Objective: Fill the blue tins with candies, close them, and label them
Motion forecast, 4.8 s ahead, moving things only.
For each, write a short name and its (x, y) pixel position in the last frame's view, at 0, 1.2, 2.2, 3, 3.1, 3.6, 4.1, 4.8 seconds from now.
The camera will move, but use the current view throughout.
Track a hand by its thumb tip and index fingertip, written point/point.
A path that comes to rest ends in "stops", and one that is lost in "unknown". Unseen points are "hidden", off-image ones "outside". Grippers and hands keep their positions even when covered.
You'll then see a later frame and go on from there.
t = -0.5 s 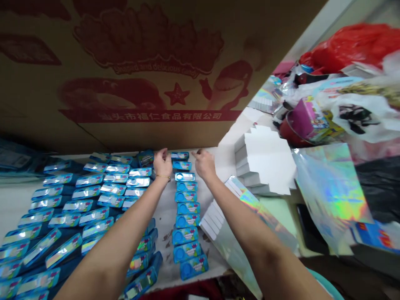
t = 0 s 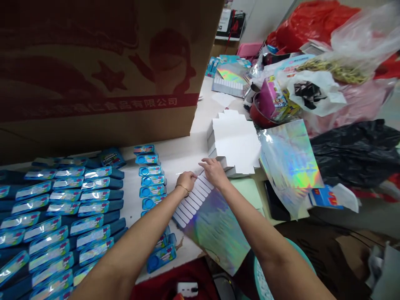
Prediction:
holographic label sheet: (212, 218) (214, 213) (195, 220) (195, 220) (195, 220) (195, 220) (219, 239) outside
holographic label strip: hidden (213, 173) (135, 163) (142, 160) (142, 161) (146, 160) (146, 160) hidden
left hand: (196, 178)/(198, 178) (197, 171)/(199, 172) (127, 159)/(127, 158) (134, 159)/(130, 154) (135, 159)/(131, 155) (130, 164)/(129, 159) (183, 253)/(185, 242) (138, 248)/(123, 198)
right hand: (206, 169)/(199, 166) (217, 170)/(212, 172) (139, 158)/(142, 158) (150, 160)/(149, 161) (150, 160)/(150, 161) (171, 166)/(165, 162) (222, 192)/(223, 184) (277, 227)/(284, 196)

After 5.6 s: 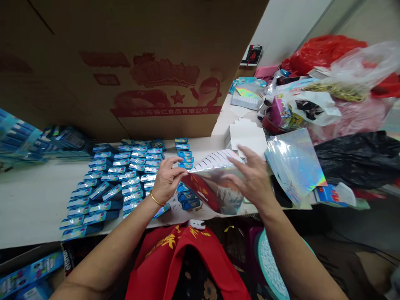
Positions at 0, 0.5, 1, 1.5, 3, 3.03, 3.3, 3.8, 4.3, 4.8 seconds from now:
holographic label sheet: (212, 179) (219, 195) (216, 193) (224, 185) (213, 181) (213, 181) (213, 181) (213, 181) (212, 184) (214, 180)
left hand: (187, 174)/(189, 174) (193, 173)/(196, 174) (190, 164)/(187, 172) (208, 166)/(207, 170) (178, 153)/(176, 151) (178, 153)/(176, 151) (177, 152)/(175, 148) (178, 156)/(177, 152) (195, 167)/(193, 166) (195, 164)/(194, 166)
right hand: (224, 174)/(223, 163) (204, 176)/(203, 181) (243, 181)/(243, 187) (217, 162)/(215, 159) (185, 153)/(185, 155) (185, 152)/(185, 155) (186, 151)/(186, 153) (187, 154)/(185, 153) (202, 162)/(196, 161) (203, 164)/(201, 166)

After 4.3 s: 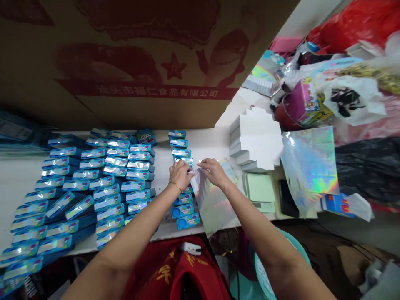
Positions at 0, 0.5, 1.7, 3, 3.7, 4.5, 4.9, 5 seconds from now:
holographic label sheet: (216, 196) (219, 193) (219, 187) (220, 191) (220, 193) (216, 190) stops
holographic label strip: hidden (204, 176) (179, 160) (183, 160) (183, 160) hidden hidden hidden
left hand: (195, 173)/(192, 171) (194, 169)/(193, 171) (174, 159)/(171, 154) (207, 170)/(208, 163) (202, 172)/(203, 164) (175, 176)/(171, 169) (170, 168)/(166, 163) (171, 168)/(167, 163)
right hand: (203, 167)/(196, 165) (208, 176)/(204, 177) (186, 160)/(185, 161) (218, 170)/(213, 166) (211, 169)/(206, 166) (191, 176)/(190, 176) (186, 169)/(185, 171) (186, 169)/(187, 169)

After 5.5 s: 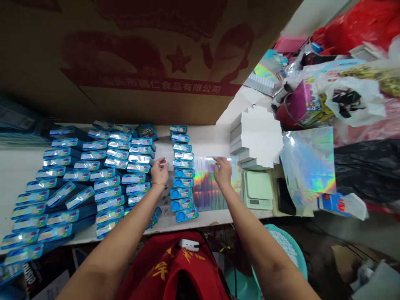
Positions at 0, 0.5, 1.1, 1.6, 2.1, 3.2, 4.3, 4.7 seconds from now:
holographic label sheet: (214, 183) (221, 184) (224, 188) (220, 184) (220, 184) (221, 184) (221, 189) (221, 189)
holographic label strip: hidden hidden (234, 171) (186, 180) (180, 174) (183, 172) hidden hidden
holographic label strip: hidden hidden hidden hidden hidden hidden (199, 190) (181, 190)
left hand: (169, 163)/(166, 158) (210, 163)/(208, 157) (208, 159)/(209, 158) (180, 180)/(177, 174) (174, 173)/(170, 168) (212, 164)/(211, 158) (191, 192)/(189, 185) (170, 190)/(170, 185)
right hand: (213, 163)/(208, 158) (217, 159)/(215, 160) (239, 171)/(235, 172) (197, 180)/(197, 180) (190, 174)/(188, 176) (218, 158)/(215, 159) (207, 191)/(205, 190) (189, 189)/(188, 188)

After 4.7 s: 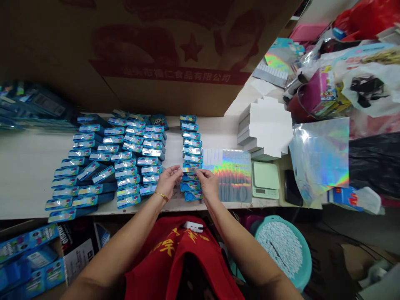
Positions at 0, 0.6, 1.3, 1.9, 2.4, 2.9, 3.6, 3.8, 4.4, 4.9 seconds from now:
holographic label strip: hidden hidden hidden (235, 161) (218, 179) (188, 176) (189, 175) (189, 175) hidden hidden
left hand: (180, 169)/(180, 167) (182, 165)/(179, 161) (218, 154)/(220, 146) (224, 150)/(223, 152) (215, 177)/(211, 170) (178, 176)/(177, 169) (179, 175)/(179, 170) (183, 176)/(179, 172) (220, 157)/(221, 154) (219, 156)/(219, 157)
right hand: (198, 170)/(196, 170) (198, 167)/(198, 166) (228, 152)/(226, 147) (240, 162)/(236, 162) (228, 177)/(227, 177) (196, 176)/(195, 177) (198, 184)/(193, 175) (206, 180)/(198, 173) (228, 158)/(226, 155) (240, 166)/(237, 166)

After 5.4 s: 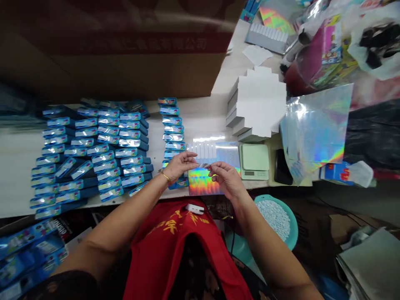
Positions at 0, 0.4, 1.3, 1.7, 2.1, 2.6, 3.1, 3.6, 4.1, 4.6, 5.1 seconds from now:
blue tin: (167, 102) (167, 102) (167, 102) (167, 102) (167, 102) (167, 102) (167, 102) (167, 102) (167, 102) (167, 102) (160, 94)
blue tin: (169, 111) (169, 111) (169, 111) (169, 111) (169, 111) (169, 111) (169, 111) (169, 111) (169, 111) (169, 111) (163, 102)
blue tin: (174, 130) (174, 130) (174, 130) (174, 130) (174, 130) (174, 130) (174, 130) (174, 130) (174, 130) (154, 129) (149, 106)
blue tin: (173, 137) (173, 137) (173, 137) (173, 137) (173, 137) (173, 137) (173, 137) (173, 137) (173, 137) (154, 139) (151, 115)
blue tin: (175, 146) (175, 146) (175, 146) (175, 146) (175, 146) (175, 146) (175, 146) (175, 146) (175, 146) (155, 148) (151, 125)
blue tin: (172, 155) (172, 155) (172, 155) (172, 155) (172, 155) (172, 155) (172, 155) (172, 155) (172, 155) (157, 156) (150, 134)
blue tin: (166, 164) (166, 164) (166, 164) (166, 164) (166, 164) (166, 164) (166, 164) (166, 164) (166, 164) (154, 166) (152, 145)
blue tin: (169, 175) (169, 175) (169, 175) (169, 175) (169, 175) (169, 175) (169, 175) (169, 175) (172, 176) (151, 176) (155, 154)
blue tin: (177, 183) (177, 183) (177, 183) (177, 183) (177, 183) (177, 183) (177, 183) (177, 183) (179, 185) (173, 181) (167, 178)
holographic label strip: (201, 168) (162, 181) (166, 175) (169, 172) hidden hidden hidden hidden hidden hidden hidden
holographic label strip: hidden hidden hidden hidden hidden (220, 165) (168, 185) (173, 185) (175, 185) hidden hidden
left hand: (198, 163)/(198, 157) (156, 178)/(152, 174) (160, 176)/(162, 172) (205, 158)/(206, 148) (210, 151)/(211, 144) (213, 154)/(215, 154) (161, 188)/(158, 181) (165, 184)/(163, 176) (170, 187)/(168, 175) (177, 181)/(176, 166) (174, 181)/(172, 164)
right hand: (211, 168)/(211, 168) (173, 178)/(175, 180) (178, 182)/(171, 175) (226, 149)/(223, 143) (220, 148)/(217, 146) (230, 166)/(228, 166) (176, 186)/(176, 187) (181, 184)/(182, 183) (183, 175)/(179, 165) (163, 144)/(163, 136) (173, 115)/(177, 110)

